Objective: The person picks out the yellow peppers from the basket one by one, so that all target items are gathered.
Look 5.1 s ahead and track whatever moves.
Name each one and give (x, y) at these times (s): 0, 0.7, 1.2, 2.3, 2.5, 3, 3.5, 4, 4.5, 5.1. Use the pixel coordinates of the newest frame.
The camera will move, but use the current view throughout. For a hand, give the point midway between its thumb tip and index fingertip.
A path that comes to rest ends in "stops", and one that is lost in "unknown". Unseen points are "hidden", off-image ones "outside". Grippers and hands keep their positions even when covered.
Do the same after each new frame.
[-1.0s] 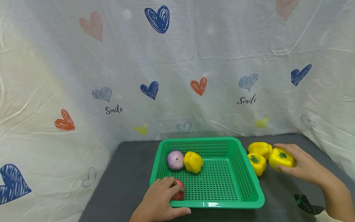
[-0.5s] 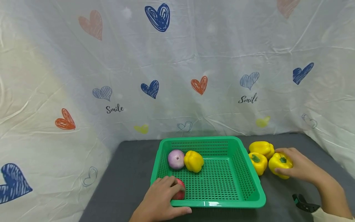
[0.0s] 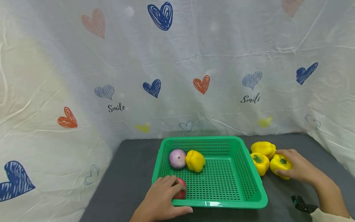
right hand: (274, 163) (275, 161) (271, 159) (243, 145) (235, 144) (219, 147) (207, 156) (200, 160) (197, 166) (200, 167)

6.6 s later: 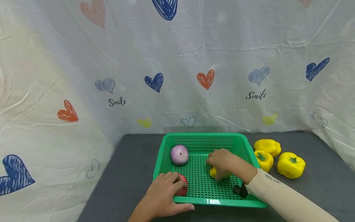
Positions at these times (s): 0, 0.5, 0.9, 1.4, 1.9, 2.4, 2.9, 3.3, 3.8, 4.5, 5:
yellow bell pepper: (218, 171) (214, 168) (216, 168) (216, 170) (215, 173) (215, 174) (218, 174) (223, 175) (232, 175) (244, 174) (253, 174)
right hand: (211, 174) (210, 172) (209, 171) (211, 175) (211, 178) (211, 180) (214, 180) (218, 180) (225, 180) (235, 179) (243, 177)

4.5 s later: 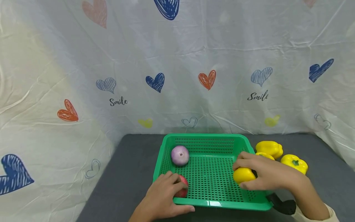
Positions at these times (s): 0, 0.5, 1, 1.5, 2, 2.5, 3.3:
yellow bell pepper: (245, 176) (254, 176) (266, 175) (274, 176) (280, 175) (281, 172) (278, 172)
right hand: (236, 181) (244, 179) (256, 178) (264, 177) (271, 176) (274, 174) (273, 172)

